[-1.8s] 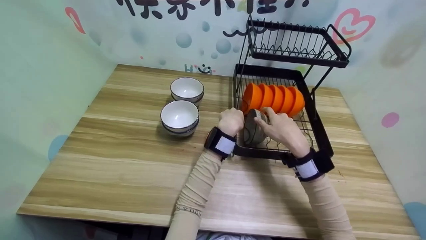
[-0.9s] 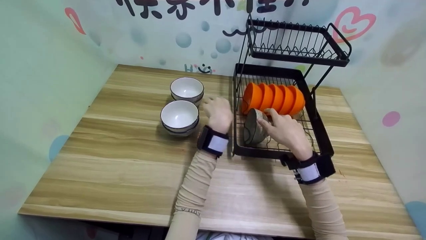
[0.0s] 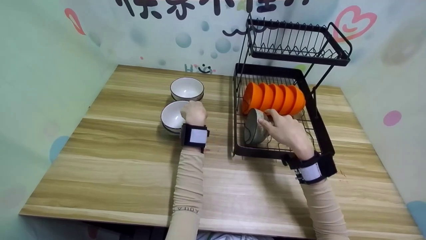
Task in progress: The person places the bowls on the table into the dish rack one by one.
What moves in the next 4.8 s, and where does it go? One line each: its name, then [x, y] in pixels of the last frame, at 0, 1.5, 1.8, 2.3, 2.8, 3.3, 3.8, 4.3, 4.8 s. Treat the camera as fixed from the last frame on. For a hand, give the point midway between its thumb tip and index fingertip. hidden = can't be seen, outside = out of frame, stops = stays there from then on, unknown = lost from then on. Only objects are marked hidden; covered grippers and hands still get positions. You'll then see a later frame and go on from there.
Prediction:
white bowl with dark rim and floral pattern: [178, 116] [211, 96] [227, 94] [254, 93] [275, 98] [276, 100] [283, 100] [288, 101] [295, 102]
left hand: [199, 105] [218, 106] [232, 106] [253, 107] [267, 111] [270, 118] [260, 107] [238, 117] [238, 120]
right hand: [260, 112] [266, 103] [272, 97] [281, 87] [292, 85] [292, 84] [299, 83] [305, 83] [308, 84]

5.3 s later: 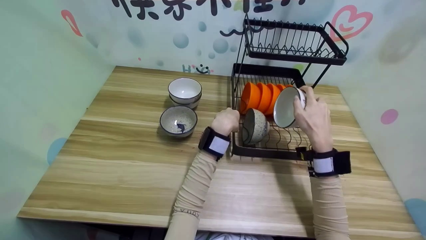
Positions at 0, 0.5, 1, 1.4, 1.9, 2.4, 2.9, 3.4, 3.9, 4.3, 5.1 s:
white bowl with dark rim and floral pattern: [291, 107] [282, 118] [274, 125] [273, 127] [270, 128] stops
left hand: [234, 119] [234, 120] [234, 119] [233, 120] [233, 120] [233, 121] [233, 120] [216, 111] [195, 107] [198, 110] [191, 118]
right hand: [297, 87] [284, 96] [272, 105] [268, 107] [265, 109] [264, 109] [265, 109] stops

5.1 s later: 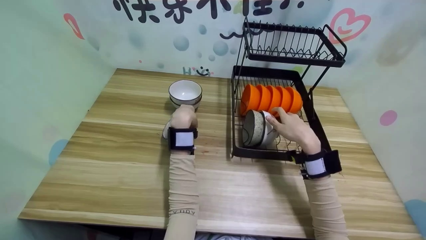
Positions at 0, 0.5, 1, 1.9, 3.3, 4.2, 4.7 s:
gray speckled bowl with blue motif: [178, 123] [201, 108] [216, 98] [244, 88] [265, 94] [273, 97] [276, 96]
left hand: [192, 119] [203, 112] [218, 104] [240, 95] [255, 101] [261, 105] [262, 105]
right hand: [268, 110] [268, 110] [269, 109] [276, 97] [284, 85] [286, 84] [289, 82]

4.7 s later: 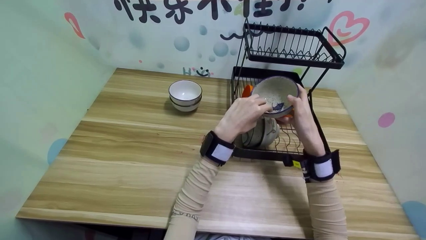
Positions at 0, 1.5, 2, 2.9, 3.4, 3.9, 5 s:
gray speckled bowl with blue motif: [276, 97] [282, 98] [294, 103] [288, 122] [282, 127] [282, 129] [279, 130]
left hand: [261, 106] [235, 119] stops
right hand: [289, 83] [297, 84] [305, 85] [288, 101] [281, 109] [279, 110] [276, 112]

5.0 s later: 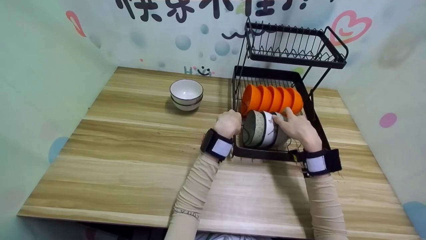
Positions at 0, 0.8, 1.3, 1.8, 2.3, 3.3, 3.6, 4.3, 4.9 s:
white bowl with dark rim and floral pattern: [186, 91] [186, 91] [186, 91] [186, 91] [187, 91] [191, 87] [197, 81] [224, 80] [251, 88]
left hand: [235, 121] [234, 120] [213, 92] [197, 94] [194, 97] [195, 94] [200, 89] [221, 90] [244, 99]
right hand: [277, 111] [277, 110] [279, 111] [278, 111] [278, 111] [278, 111] [278, 110] [282, 100] [286, 92]

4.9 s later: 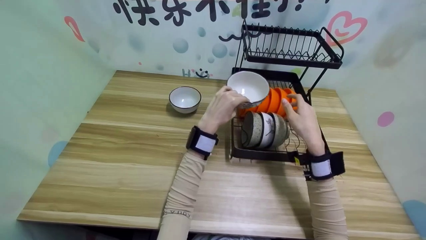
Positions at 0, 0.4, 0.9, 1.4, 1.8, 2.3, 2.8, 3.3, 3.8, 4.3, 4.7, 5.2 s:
white bowl with dark rim and floral pattern: [248, 89] [266, 97] [275, 101] [278, 101] [281, 102] [283, 102] [287, 103] [302, 106] [306, 114] [297, 124] [292, 129] [291, 131]
left hand: [242, 100] [258, 108] [267, 113] [267, 112] [269, 111] [243, 111] [237, 127] stops
right hand: [283, 93] [282, 90] [286, 92] [288, 90] [291, 91] [293, 90] [300, 89] [314, 90] [312, 96] [295, 103] [286, 106] [284, 107]

